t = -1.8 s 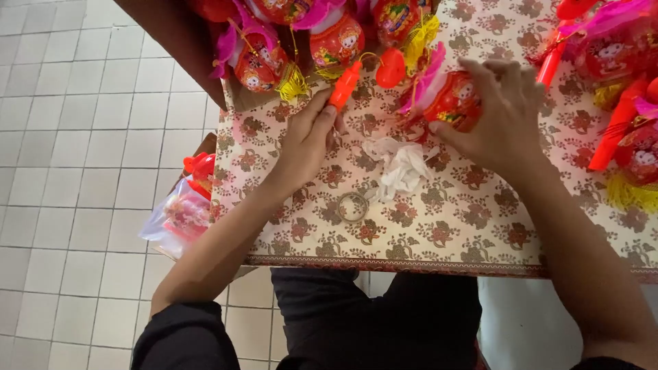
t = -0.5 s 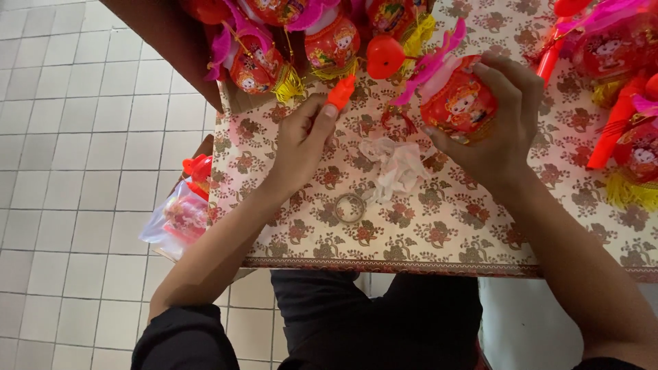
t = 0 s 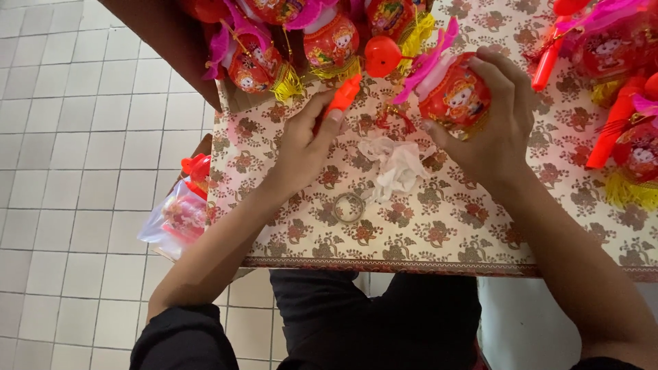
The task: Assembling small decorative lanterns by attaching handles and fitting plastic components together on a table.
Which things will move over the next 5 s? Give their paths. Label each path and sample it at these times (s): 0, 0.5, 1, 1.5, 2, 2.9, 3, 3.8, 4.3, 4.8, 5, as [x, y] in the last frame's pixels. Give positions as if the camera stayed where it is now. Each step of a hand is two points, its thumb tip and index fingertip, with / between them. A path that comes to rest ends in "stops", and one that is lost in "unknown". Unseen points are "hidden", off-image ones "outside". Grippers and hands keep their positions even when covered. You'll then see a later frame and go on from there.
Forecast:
red lantern with pink roof and yellow tassel: [449, 90] [450, 86] [454, 67] stops
orange-red plastic handle: [340, 101] [347, 115] [359, 139] [376, 157] [378, 161] [376, 154] [376, 155] [376, 158] stops
orange-red handle cap: [353, 84] [365, 99] [384, 130] [397, 153] [395, 161] [398, 155] [397, 155] [396, 157] [399, 157] [396, 160] [393, 158]
left hand: [338, 112]/[344, 92] [350, 125]/[357, 115] [364, 152]/[371, 126] [380, 171]/[380, 151] [365, 170]/[374, 157] [372, 161]/[373, 148] [368, 162]/[369, 150] [379, 170]/[381, 143] [381, 173]/[385, 143] [382, 173]/[374, 153] [382, 177]/[381, 148]
right hand: [420, 116]/[472, 61] [430, 119]/[472, 60] [442, 100]/[472, 50] [388, 164]/[399, 141] [387, 167]/[398, 144] [389, 168]/[394, 139] [383, 167]/[394, 141] [390, 172]/[396, 142] [386, 173]/[396, 142] [383, 170]/[388, 144] [388, 167]/[391, 143]

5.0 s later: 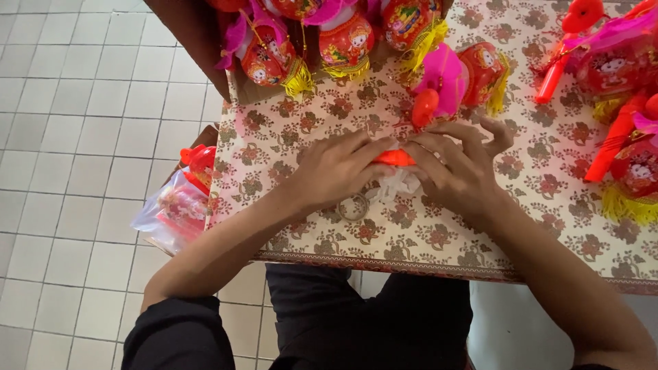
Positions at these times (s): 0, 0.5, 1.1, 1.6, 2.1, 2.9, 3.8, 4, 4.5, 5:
orange-red plastic handle: [385, 158] [385, 160] [367, 157] [376, 149] [376, 159] [355, 125] [340, 136] [350, 131] [352, 109] [352, 115]
orange-red handle cap: [406, 158] [401, 161] [416, 146] hidden hidden [421, 153] stops
blue and white battery: hidden hidden [388, 145] [390, 145] [397, 159] [347, 199] [349, 204] stops
blue and white battery: hidden hidden hidden hidden hidden hidden hidden hidden [384, 157] [355, 198]
left hand: [393, 176]/[393, 148] [392, 173]/[388, 156] [373, 143]/[390, 136] [375, 145]/[389, 138] [387, 161]/[396, 161] [366, 127]/[373, 114] [389, 157]/[393, 151] [390, 151]/[394, 149] [361, 121]/[353, 99] [367, 121]/[359, 104]
right hand: [401, 166]/[405, 143] [396, 163]/[398, 147] [409, 155]/[400, 135] [412, 141]/[408, 127] [405, 165]/[403, 156] [368, 214]/[356, 216] [394, 160]/[387, 150] [395, 161]/[389, 150] [402, 170]/[405, 157] [367, 211]/[363, 201]

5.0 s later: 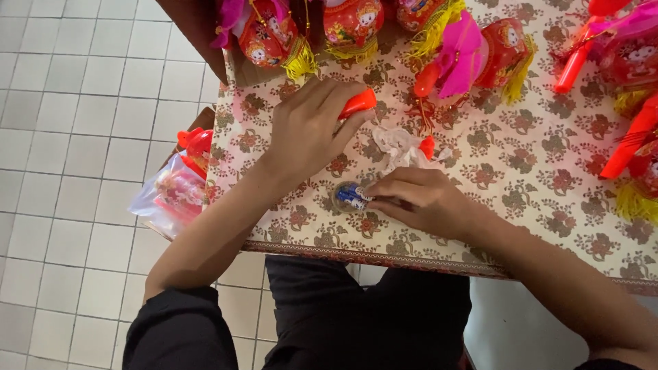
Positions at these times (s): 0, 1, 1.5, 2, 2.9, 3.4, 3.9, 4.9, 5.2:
orange-red plastic handle: [356, 104] [373, 125] [373, 131] [393, 149] [387, 154] [388, 159] [382, 153] [376, 159] [376, 159]
orange-red handle cap: [427, 147] [425, 152] [436, 118] [414, 152] [415, 161] [413, 167] [416, 153] [401, 161] [400, 163]
left hand: [372, 110]/[364, 91] [367, 123]/[377, 113] [380, 144]/[384, 120] [391, 160]/[394, 144] [394, 162]/[401, 150] [395, 162]/[400, 161] [392, 165]/[399, 147] [390, 170]/[395, 153] [393, 172]/[396, 161]
right hand: [369, 206]/[365, 195] [439, 150]/[408, 146] [448, 120]/[446, 108] [416, 157]/[415, 142] [412, 165]/[408, 147] [412, 162]/[401, 159] [411, 167]/[413, 142] [408, 170]/[405, 154] [404, 163]/[397, 150]

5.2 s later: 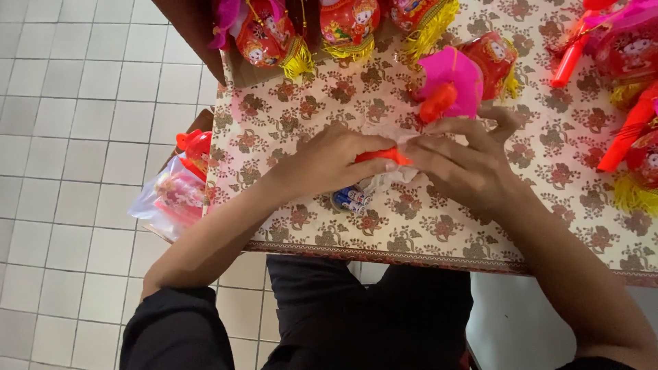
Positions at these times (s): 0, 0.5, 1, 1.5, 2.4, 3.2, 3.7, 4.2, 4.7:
red lantern with pink roof and yellow tassel: [477, 71] [477, 71] [477, 71] [477, 71] [477, 71] [477, 71] [477, 71] [492, 70] [436, 86]
orange-red plastic handle: [377, 155] [385, 155] [386, 147] [392, 141] [385, 138] [386, 144] [399, 148] [367, 90] [347, 96]
orange-red handle cap: [402, 158] [411, 153] [416, 148] [425, 140] [425, 140] [420, 142] [419, 147] [385, 77] [347, 69]
left hand: [394, 168]/[397, 157] [394, 170]/[402, 146] [389, 160]/[386, 140] [387, 148]/[380, 136] [385, 152]/[382, 128] [396, 160]/[390, 121] [393, 141]/[394, 136] [362, 102]/[365, 71] [397, 133]/[364, 84]
right hand: [405, 159]/[398, 146] [406, 164]/[410, 143] [417, 151]/[419, 139] [417, 151]/[422, 131] [410, 146]/[415, 126] [404, 144]/[416, 134] [418, 141]/[422, 137] [500, 83]/[532, 36] [437, 110]/[474, 68]

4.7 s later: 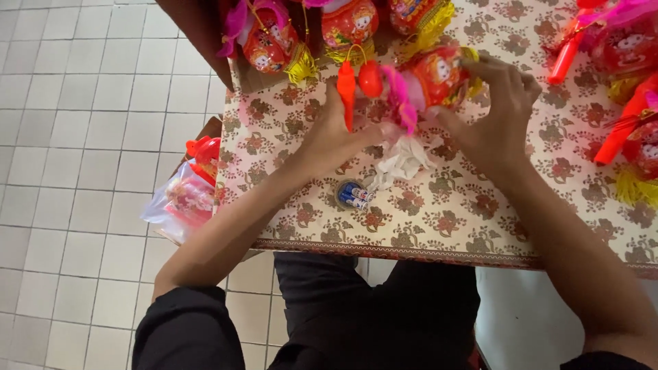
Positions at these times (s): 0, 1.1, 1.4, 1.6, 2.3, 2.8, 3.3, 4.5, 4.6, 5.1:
red lantern with pink roof and yellow tassel: [430, 82] [384, 79] [353, 48] [367, 59] [404, 135] [407, 133] [407, 126] [394, 131] [393, 131] [398, 128]
orange-red plastic handle: [347, 96] [286, 91] [247, 92] [273, 84] [374, 121] [369, 117] [360, 108] [343, 90] stops
orange-red handle cap: [345, 71] [272, 85] [229, 91] [259, 80] [371, 120] [367, 115] [362, 96] [342, 67] stops
crumpled white tissue: [402, 160] [402, 160] [381, 154] [408, 137] [440, 133] [434, 134] [435, 139] [421, 144] [414, 148] [457, 105]
left hand: [394, 129]/[363, 84] [367, 132]/[300, 63] [345, 117]/[250, 69] [355, 118]/[291, 63] [397, 185]/[374, 99] [398, 179]/[378, 93] [393, 167]/[367, 101] [388, 130]/[359, 89] [390, 127]/[357, 97] [386, 118]/[355, 88]
right hand: [434, 108]/[467, 66] [430, 125]/[450, 97] [384, 170]/[370, 152] [412, 142]/[410, 136] [434, 123]/[441, 118] [434, 123]/[417, 93] [414, 132]/[415, 93] [396, 155]/[407, 94] [394, 151]/[398, 99] [457, 91]/[447, 84]

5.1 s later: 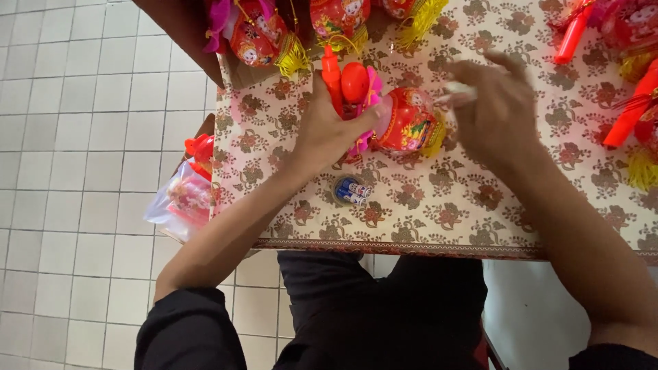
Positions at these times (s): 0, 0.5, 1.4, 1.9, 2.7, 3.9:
red lantern with pink roof and yellow tassel: [397, 120] [389, 95] [409, 87] [404, 79] [391, 99] [400, 116]
orange-red plastic handle: [332, 81] [321, 83] [342, 110] [348, 117] [337, 71] [321, 121]
orange-red handle cap: [329, 58] [310, 60] [323, 83] [327, 91] [326, 72] [316, 121]
crumpled white tissue: [456, 95] [400, 116] [399, 122] [404, 119] [446, 131] [426, 104]
left hand: [383, 110]/[350, 79] [374, 96]/[353, 84] [365, 86]/[360, 90] [352, 84]/[368, 92] [328, 98]/[371, 72] [382, 164]/[368, 104]
right hand: [458, 77]/[448, 71] [408, 129]/[407, 106] [413, 127]/[411, 124] [435, 113]/[438, 119] [432, 118]/[444, 104] [444, 103]/[435, 93]

